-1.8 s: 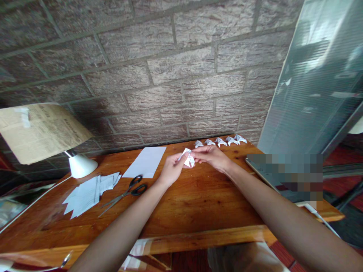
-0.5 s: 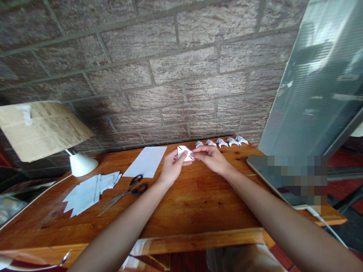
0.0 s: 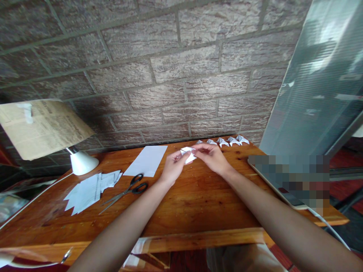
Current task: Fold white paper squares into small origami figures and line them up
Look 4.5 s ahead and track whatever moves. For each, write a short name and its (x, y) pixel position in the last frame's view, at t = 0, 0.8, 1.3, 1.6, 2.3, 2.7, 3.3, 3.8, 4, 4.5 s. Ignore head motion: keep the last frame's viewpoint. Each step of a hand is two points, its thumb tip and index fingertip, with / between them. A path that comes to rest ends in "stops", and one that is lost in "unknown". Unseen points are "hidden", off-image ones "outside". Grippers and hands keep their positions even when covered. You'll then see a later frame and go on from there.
left hand: (192, 151)/(192, 150) (191, 152)/(191, 152) (187, 148)/(189, 150) (188, 150)/(188, 149) (189, 151)/(188, 148) (189, 149)/(188, 149) (189, 149)/(188, 150) (186, 147)/(185, 149) (186, 147)/(185, 148) (190, 150)/(187, 144)
right hand: (192, 151)/(189, 149) (192, 154)/(189, 155) (193, 157)/(187, 154) (192, 153)/(187, 150) (191, 150)/(188, 153) (191, 150)/(189, 154) (190, 152)/(193, 156) (190, 150)/(193, 159) (190, 150)/(193, 160) (189, 158)/(190, 163)

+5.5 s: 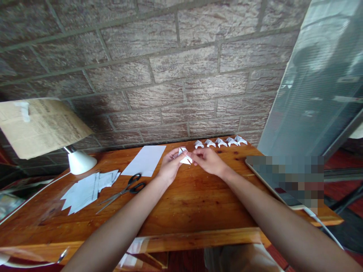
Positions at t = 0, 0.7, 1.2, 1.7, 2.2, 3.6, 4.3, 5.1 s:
left hand: (188, 151)/(186, 148) (187, 150)/(185, 150) (184, 147)/(184, 146) (187, 152)/(185, 147) (188, 152)/(185, 148) (188, 156)/(190, 155) stops
right hand: (186, 155)/(191, 163) (185, 156)/(188, 162) (188, 155)/(190, 161) (191, 150)/(194, 157) (191, 152)/(192, 149) (189, 155)/(191, 155) (189, 157)/(187, 158) (189, 155)/(191, 152)

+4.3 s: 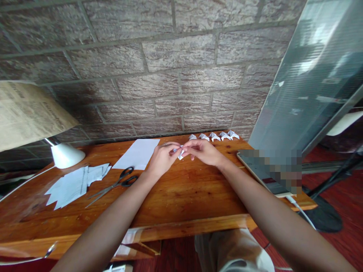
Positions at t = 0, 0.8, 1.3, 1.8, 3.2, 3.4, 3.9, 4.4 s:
left hand: (182, 150)/(184, 149) (182, 150)/(184, 149) (183, 150)/(184, 149) (182, 149)/(184, 147) (185, 152)/(185, 149) (183, 147)/(180, 142) stops
right hand: (183, 150)/(182, 151) (183, 148)/(185, 145) (184, 148)/(184, 145) (185, 150)/(184, 144) (184, 149)/(186, 147) (185, 146)/(187, 144) (185, 148)/(186, 147) (185, 148)/(185, 149)

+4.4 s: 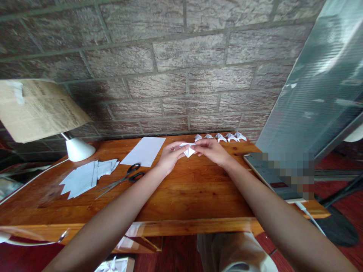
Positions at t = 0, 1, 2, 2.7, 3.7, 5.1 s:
right hand: (191, 148)/(191, 149) (190, 149)/(189, 147) (190, 149)/(187, 144) (193, 146)/(189, 147) (191, 147)/(190, 142) (188, 153)/(189, 153)

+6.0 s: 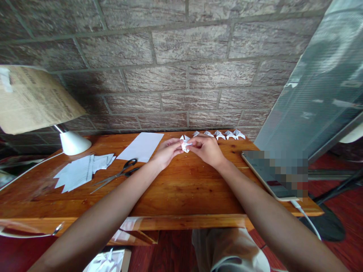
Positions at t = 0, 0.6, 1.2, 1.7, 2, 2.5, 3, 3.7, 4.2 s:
right hand: (185, 146)/(187, 145) (186, 147)/(182, 145) (186, 152)/(188, 153) (185, 151)/(184, 153) (184, 148)/(187, 148) (185, 148)/(189, 137) (184, 147)/(187, 140) (185, 145)/(187, 138) (188, 144)/(187, 137)

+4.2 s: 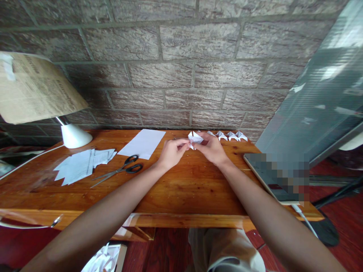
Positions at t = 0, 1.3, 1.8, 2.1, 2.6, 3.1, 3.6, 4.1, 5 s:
left hand: (190, 144)/(193, 142) (191, 143)/(190, 140) (192, 143)/(191, 139) (189, 139)/(188, 135) (190, 141)/(190, 136) stops
right hand: (191, 143)/(190, 136) (190, 142)/(191, 138) (193, 137)/(192, 139) (193, 140)/(194, 136) (194, 141)/(194, 141) (192, 142)/(192, 143) (191, 140)/(193, 143) (191, 139)/(191, 144) (191, 142)/(190, 144)

